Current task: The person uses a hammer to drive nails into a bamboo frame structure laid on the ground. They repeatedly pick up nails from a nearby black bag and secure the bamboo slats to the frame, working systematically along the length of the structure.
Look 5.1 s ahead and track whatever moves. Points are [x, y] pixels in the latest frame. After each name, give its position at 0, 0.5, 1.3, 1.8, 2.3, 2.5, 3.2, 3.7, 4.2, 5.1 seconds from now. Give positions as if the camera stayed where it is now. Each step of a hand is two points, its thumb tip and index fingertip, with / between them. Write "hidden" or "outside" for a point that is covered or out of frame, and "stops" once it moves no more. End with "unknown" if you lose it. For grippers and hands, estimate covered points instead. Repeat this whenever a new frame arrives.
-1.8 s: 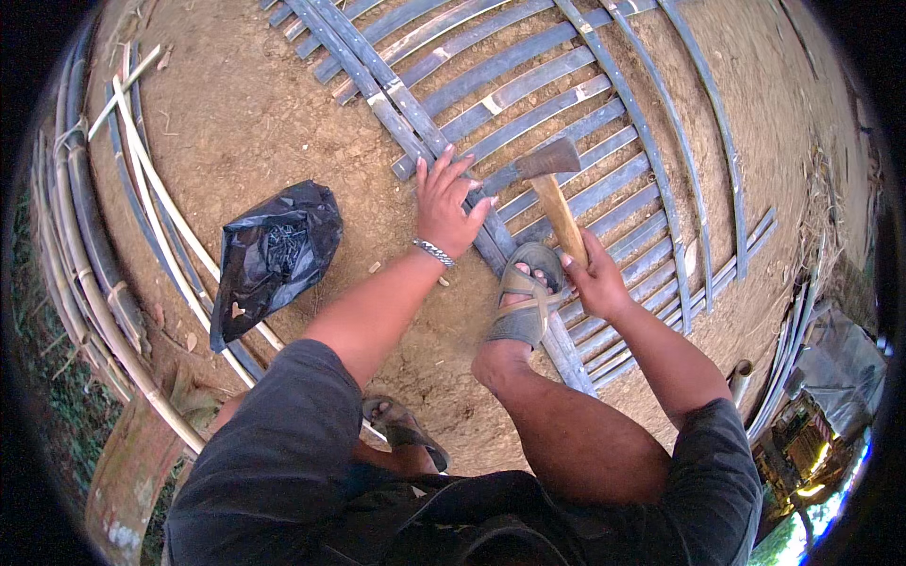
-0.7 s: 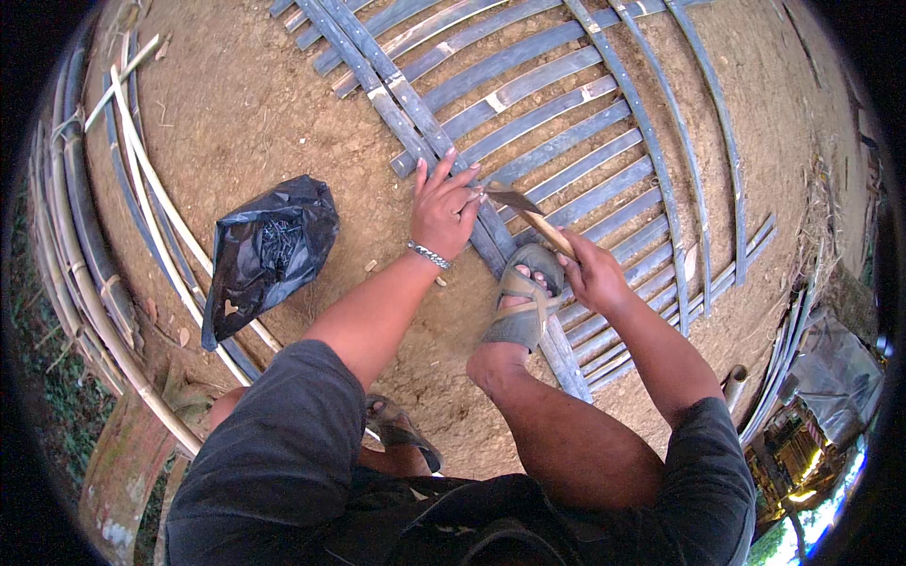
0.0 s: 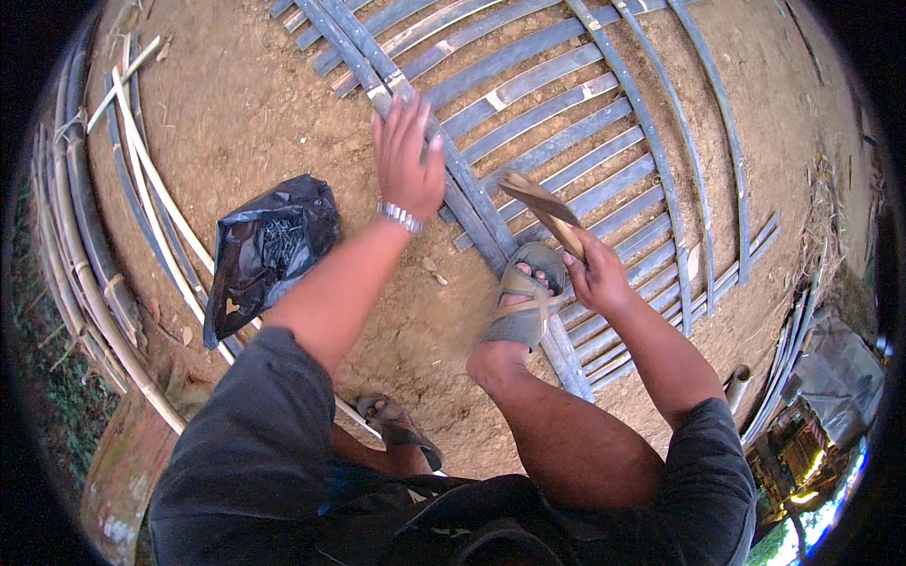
hatchet with wooden handle: [546, 212] [529, 212] [566, 241] [511, 220] [591, 247] [639, 308] [601, 255] [601, 255] [602, 248] [527, 222]
small metal nail: hidden hidden hidden hidden hidden hidden hidden hidden [414, 228] [463, 207]
left hand: [444, 139]/[432, 102] [468, 106]/[454, 65] [470, 102]/[461, 63] [468, 105]/[458, 66] [399, 101]/[395, 81] [305, 215]/[299, 213] [285, 242]/[283, 236] [265, 234]/[259, 229] [420, 235]/[418, 224] [460, 211]/[456, 207]
right hand: [567, 256]/[566, 225] [565, 251]/[557, 221] [572, 259]/[569, 233] [562, 253]/[551, 226] [620, 295]/[623, 268] [640, 355]/[649, 335] [589, 310]/[597, 289] [588, 307]/[593, 290] [591, 302]/[593, 285] [558, 259]/[554, 228]

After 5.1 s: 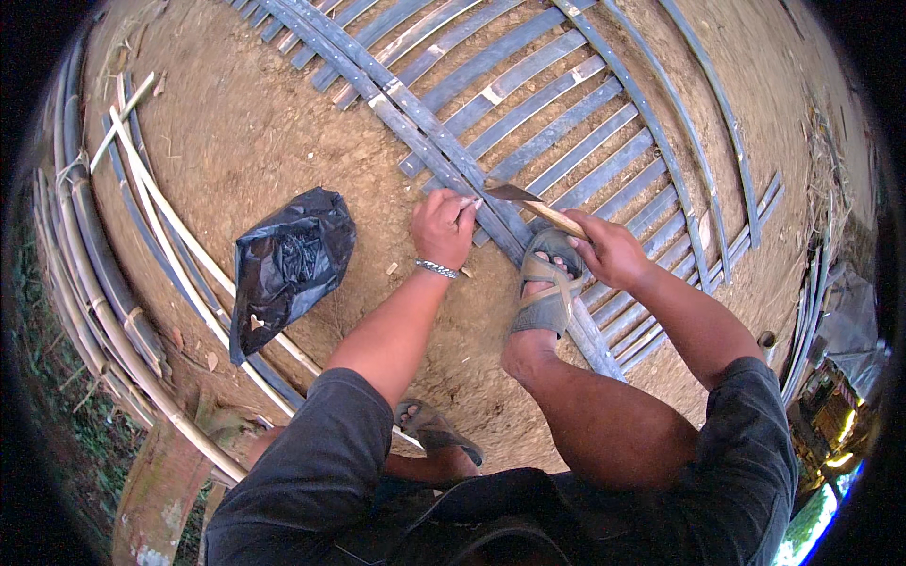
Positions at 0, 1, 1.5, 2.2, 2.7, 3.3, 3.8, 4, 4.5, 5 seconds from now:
hatchet with wooden handle: [539, 209] [520, 211] [532, 219] [530, 202] [525, 211] [587, 213] [520, 206] [532, 212] [658, 245] [622, 287]
left hand: [473, 207]/[469, 203] [471, 212]/[464, 207] [471, 211]/[465, 207] [441, 138]/[423, 97] [445, 142]/[429, 101] unknown
right hand: [574, 242]/[566, 212] [571, 235]/[558, 208] [576, 239]/[561, 209] [567, 231]/[559, 201] [576, 234]/[560, 209] [572, 233]/[559, 205] [573, 231]/[560, 207] [576, 228]/[563, 199] [661, 295]/[666, 278] [622, 335]/[624, 318]

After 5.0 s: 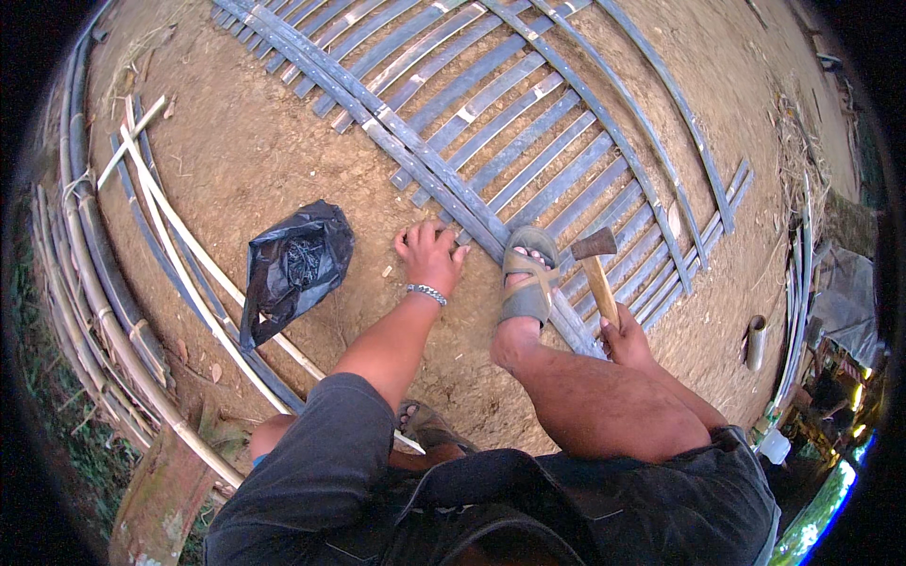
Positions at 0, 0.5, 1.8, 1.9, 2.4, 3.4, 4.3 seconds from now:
hatchet with wooden handle: [599, 277] [607, 273] [503, 220] [518, 207] [639, 251] [580, 248] [538, 217]
left hand: [464, 251]/[452, 239] [420, 254]/[406, 245] [304, 258]/[299, 251] [303, 259]/[299, 255] [289, 249]/[283, 247] [462, 250]/[455, 249] [457, 245]/[449, 244]
right hand: [603, 321]/[604, 307] [604, 315]/[604, 309] [543, 235]/[535, 214] [558, 235]/[555, 214] [640, 294]/[646, 284] [596, 291]/[600, 272] [570, 257]/[571, 240]

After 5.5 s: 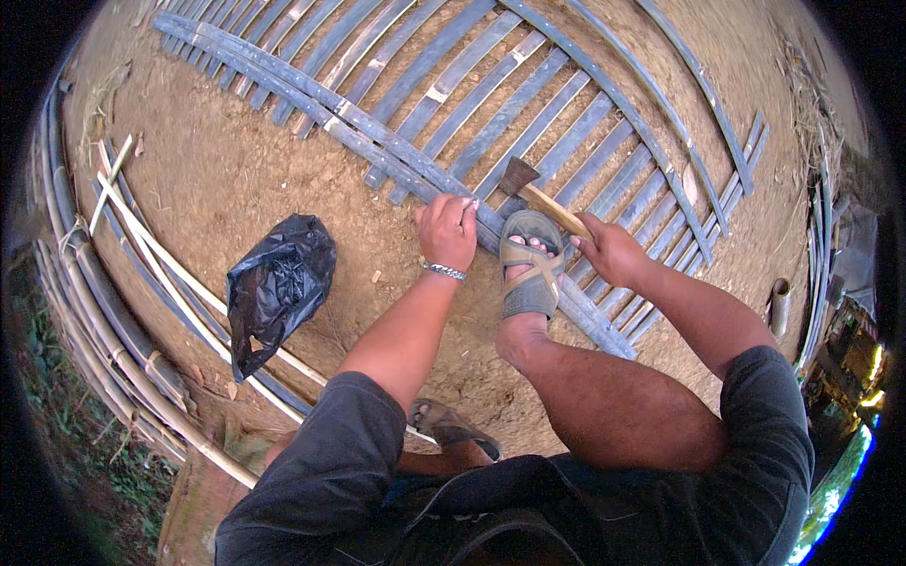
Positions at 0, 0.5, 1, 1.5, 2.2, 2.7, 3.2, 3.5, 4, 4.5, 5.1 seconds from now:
hatchet with wooden handle: [542, 200] [522, 209] [521, 212] [532, 208] [538, 193] [531, 217] [524, 210] [526, 210] [532, 218] [521, 213] [581, 233]
left hand: [474, 205]/[470, 203] [474, 206]/[468, 206] [473, 210]/[467, 207] [472, 211]/[467, 208] [461, 240]/[447, 226] stops
right hand: [576, 242]/[577, 222] [565, 233]/[555, 207] [570, 239]/[558, 210] [570, 233]/[559, 203] [572, 227]/[564, 199] [567, 237]/[553, 208] [572, 235]/[556, 205] [575, 229]/[558, 203] [574, 238]/[557, 211] [575, 232]/[559, 206] [577, 230]/[563, 203]

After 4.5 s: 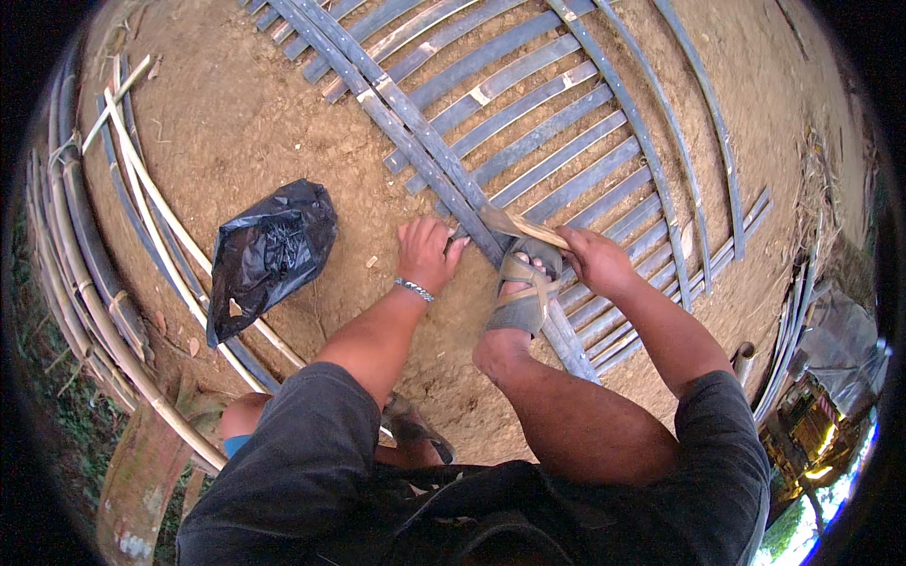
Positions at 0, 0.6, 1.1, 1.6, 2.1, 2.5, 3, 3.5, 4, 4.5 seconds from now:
hatchet with wooden handle: [525, 229] [582, 263] [542, 210] [570, 254] [547, 217] [545, 213] [637, 286] [599, 267] [611, 262] [610, 265]
left hand: [464, 241]/[450, 232] [464, 240]/[450, 232] [463, 243]/[449, 235] [466, 242]/[451, 235] [466, 239]/[451, 232] [461, 237]/[450, 227] [279, 232]/[273, 230] [277, 228]/[269, 224] [272, 226]/[267, 221] [314, 238]/[309, 236]
right hand: [573, 259]/[564, 231] [578, 259]/[573, 231] [578, 245]/[573, 221] [576, 255]/[571, 228] [575, 245]/[570, 221] [584, 247]/[581, 222] [620, 320]/[621, 318] [590, 314]/[595, 303] [597, 306]/[601, 296] [597, 311]/[602, 302]

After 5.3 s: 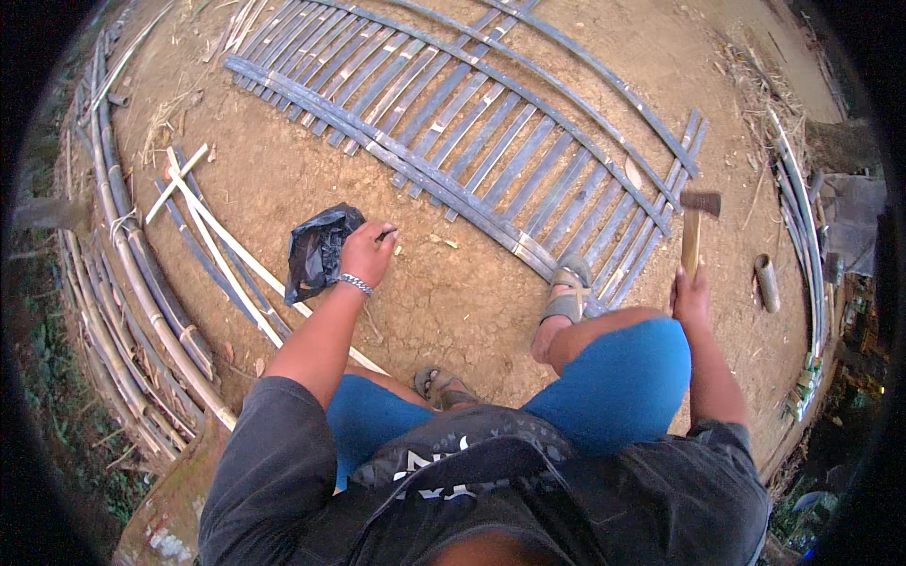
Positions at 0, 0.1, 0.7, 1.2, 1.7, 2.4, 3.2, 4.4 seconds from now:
hatchet with wooden handle: [694, 235] [665, 200] [518, 220] [524, 224] [522, 228] [519, 242] [513, 243] [508, 248]
small metal nail: [389, 232] [405, 231] [454, 213] [442, 224] [446, 219] [446, 207] stops
left hand: [394, 234]/[389, 230] [408, 234]/[404, 230] [457, 214]/[453, 213] [448, 224]/[445, 225] [450, 222]/[447, 219] [450, 211]/[447, 208] stops
right hand: [677, 269]/[680, 270] [654, 232]/[656, 233] [535, 256]/[535, 245] [531, 262]/[533, 255] [527, 268]/[531, 261] [524, 280]/[526, 274] [522, 283]/[524, 272] [516, 286]/[518, 278]

